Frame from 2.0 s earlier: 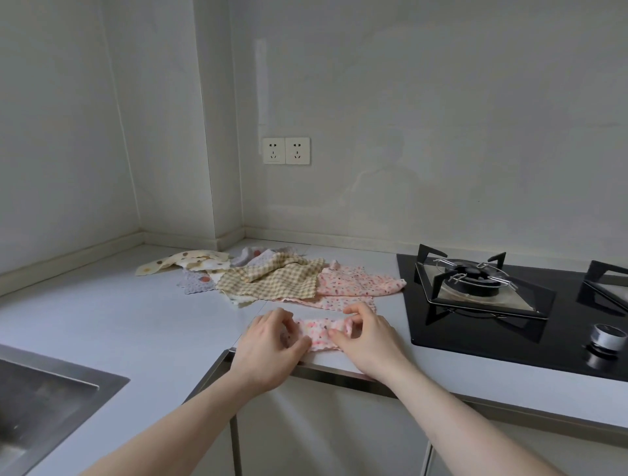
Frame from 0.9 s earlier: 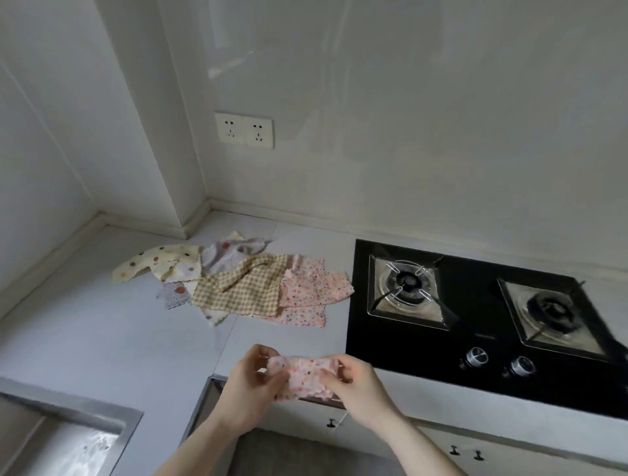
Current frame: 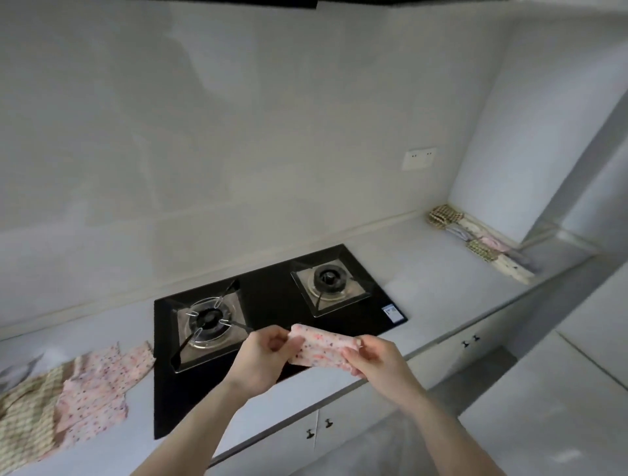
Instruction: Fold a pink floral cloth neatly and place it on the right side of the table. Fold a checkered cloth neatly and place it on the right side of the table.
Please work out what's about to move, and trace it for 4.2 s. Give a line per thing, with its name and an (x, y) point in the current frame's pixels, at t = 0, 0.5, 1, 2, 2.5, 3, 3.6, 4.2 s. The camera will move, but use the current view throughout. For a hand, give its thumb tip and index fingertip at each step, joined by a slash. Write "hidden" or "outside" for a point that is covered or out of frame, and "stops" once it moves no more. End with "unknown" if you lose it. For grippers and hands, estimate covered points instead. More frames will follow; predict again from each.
pink floral cloth: (323, 348) (410, 299) (454, 263) (437, 240) (425, 224) (423, 224) (423, 224) hidden
left hand: (301, 337)/(299, 344) (394, 289)/(393, 287) (403, 255)/(405, 254) (417, 234)/(415, 233) (416, 230)/(414, 230) (408, 248)/(409, 245) (375, 341)/(373, 337) (257, 439)/(252, 431)
right hand: (342, 351)/(342, 352) (434, 298)/(433, 303) (468, 270)/(469, 269) (448, 243)/(447, 245) (434, 228)/(433, 225) (429, 253)/(429, 250) (374, 309)/(360, 302) (269, 375)/(252, 368)

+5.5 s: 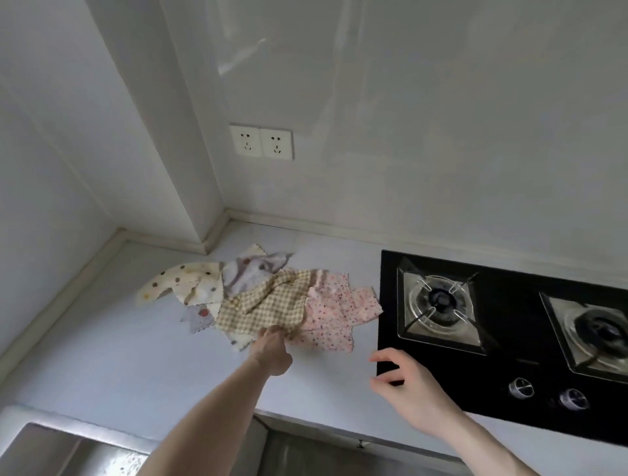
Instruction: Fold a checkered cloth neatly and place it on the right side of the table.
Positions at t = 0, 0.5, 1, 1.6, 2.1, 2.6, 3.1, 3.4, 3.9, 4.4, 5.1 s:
yellow checkered cloth: (267, 303) (263, 306) (257, 346) (237, 332) (315, 413) (358, 418) (388, 442) (385, 415) (366, 412) (381, 335) (368, 423)
left hand: (284, 353)/(281, 334) (261, 345)/(268, 324) (255, 315)/(258, 316) (230, 288)/(237, 283) (328, 315)/(342, 313) (341, 365)/(364, 363) (398, 391)/(396, 358) (338, 380)/(346, 391) (407, 362)/(400, 362) (369, 333)/(362, 336) (342, 458)/(337, 459)
right hand: (371, 380)/(367, 361) (374, 398)/(369, 380) (339, 372)/(336, 355) (363, 382)/(357, 362) (325, 356)/(329, 335) (401, 373)/(392, 358) (420, 373)/(409, 379) (439, 388)/(437, 413) (420, 393)/(408, 399) (436, 344)/(433, 341) (426, 446)/(411, 445)

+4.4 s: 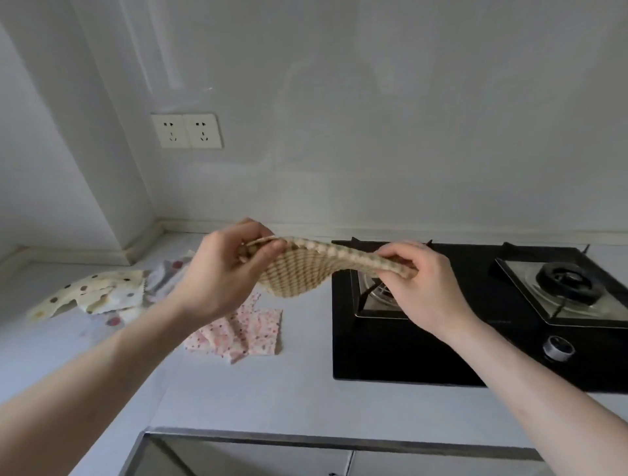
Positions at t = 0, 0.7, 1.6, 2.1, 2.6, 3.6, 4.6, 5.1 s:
yellow checkered cloth: (309, 263) (318, 414) (335, 387) (331, 386) (335, 381) (307, 394) (300, 403) (297, 404)
left hand: (283, 237)/(278, 250) (283, 461)/(278, 467) (278, 379)/(270, 393) (272, 381)/(272, 381) (276, 373)/(268, 373) (254, 366)/(260, 364) (267, 373)/(266, 370) (269, 371)/(267, 367)
right hand: (375, 263)/(370, 258) (399, 427)/(379, 428) (382, 352)/(381, 343) (367, 364)/(373, 351) (371, 358)/(377, 351) (307, 365)/(308, 338) (288, 408)/(304, 405) (283, 397)/(292, 400)

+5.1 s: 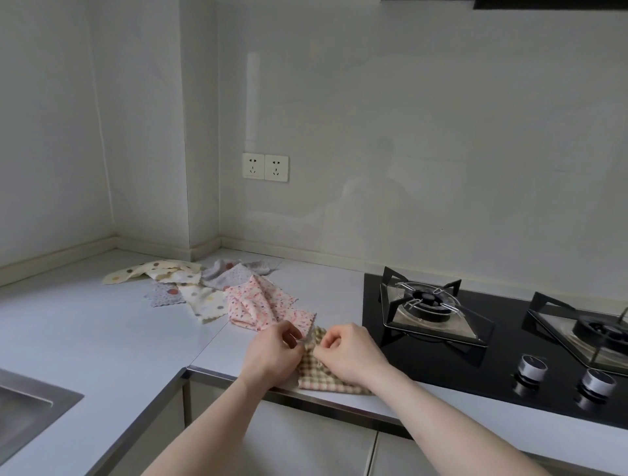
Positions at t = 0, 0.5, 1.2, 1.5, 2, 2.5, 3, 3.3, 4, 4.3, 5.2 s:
yellow checkered cloth: (326, 370) (337, 366) (337, 366) (328, 356) (323, 358) (323, 362) (317, 360) (320, 356) (387, 262) (516, 256) outside
left hand: (303, 340)/(301, 338) (316, 341)/(308, 339) (314, 352)/(305, 353) (306, 341)/(310, 342) (296, 345)/(304, 343) (309, 339)/(299, 345) (301, 348)/(303, 334) (298, 348)/(299, 343) (362, 240)/(362, 240) (490, 220)/(483, 226) outside
right hand: (317, 350)/(324, 358) (349, 336)/(356, 327) (348, 353)/(343, 333) (346, 341)/(349, 336) (345, 362)/(339, 356) (337, 352)/(334, 363) (333, 356)/(336, 357) (340, 357)/(343, 355) (419, 262)/(421, 272) (567, 258)/(564, 261) outside

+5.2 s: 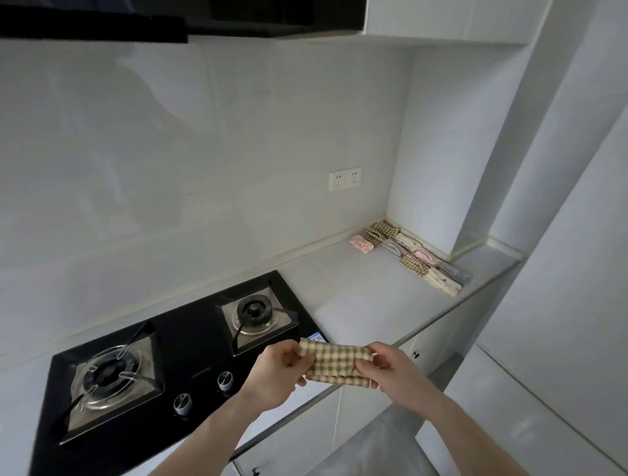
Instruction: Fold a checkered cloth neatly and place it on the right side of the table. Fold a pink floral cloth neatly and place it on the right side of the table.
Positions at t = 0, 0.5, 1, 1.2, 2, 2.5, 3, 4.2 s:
yellow checkered cloth: (337, 362) (370, 295) (379, 259) (384, 254) (382, 254) (382, 255) (382, 255) hidden
left hand: (309, 357)/(306, 366) (350, 286)/(344, 296) (345, 254)/(340, 263) (330, 259)/(330, 263) (329, 272)/(330, 274) (327, 283)/(330, 284) (271, 358)/(269, 357) outside
right hand: (356, 365)/(359, 368) (386, 297)/(387, 301) (392, 267)/(392, 269) (396, 265)/(393, 266) (390, 258)/(395, 267) (376, 271)/(385, 276) (295, 319)/(290, 315) outside

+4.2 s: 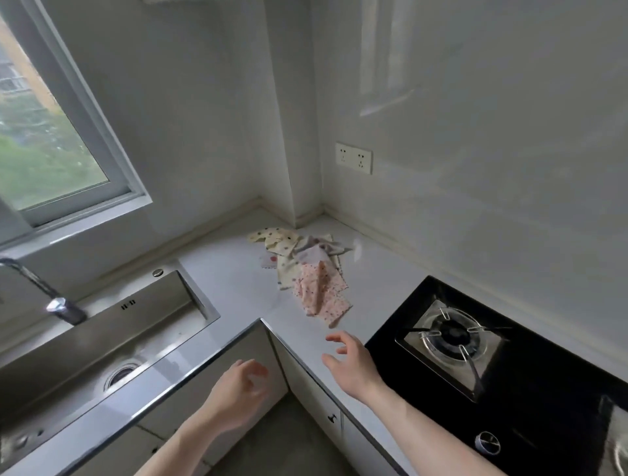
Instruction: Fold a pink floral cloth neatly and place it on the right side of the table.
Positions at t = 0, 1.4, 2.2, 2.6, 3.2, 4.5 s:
pink floral cloth: (334, 305) (323, 302) (303, 314) (294, 340) (295, 346) (278, 359)
pink floral cloth: (311, 286) (296, 279) (261, 304) (226, 338) stops
left hand: (267, 390)/(270, 381) (298, 298)/(305, 287) (270, 296)/(268, 287) (284, 322)/(295, 304) (296, 336)/(294, 329) (293, 333)/(291, 334)
right hand: (326, 355)/(325, 341) (328, 308)/(333, 306) (328, 324)/(323, 319) (311, 322)/(301, 320) (319, 332)/(310, 329) (327, 354)/(323, 331)

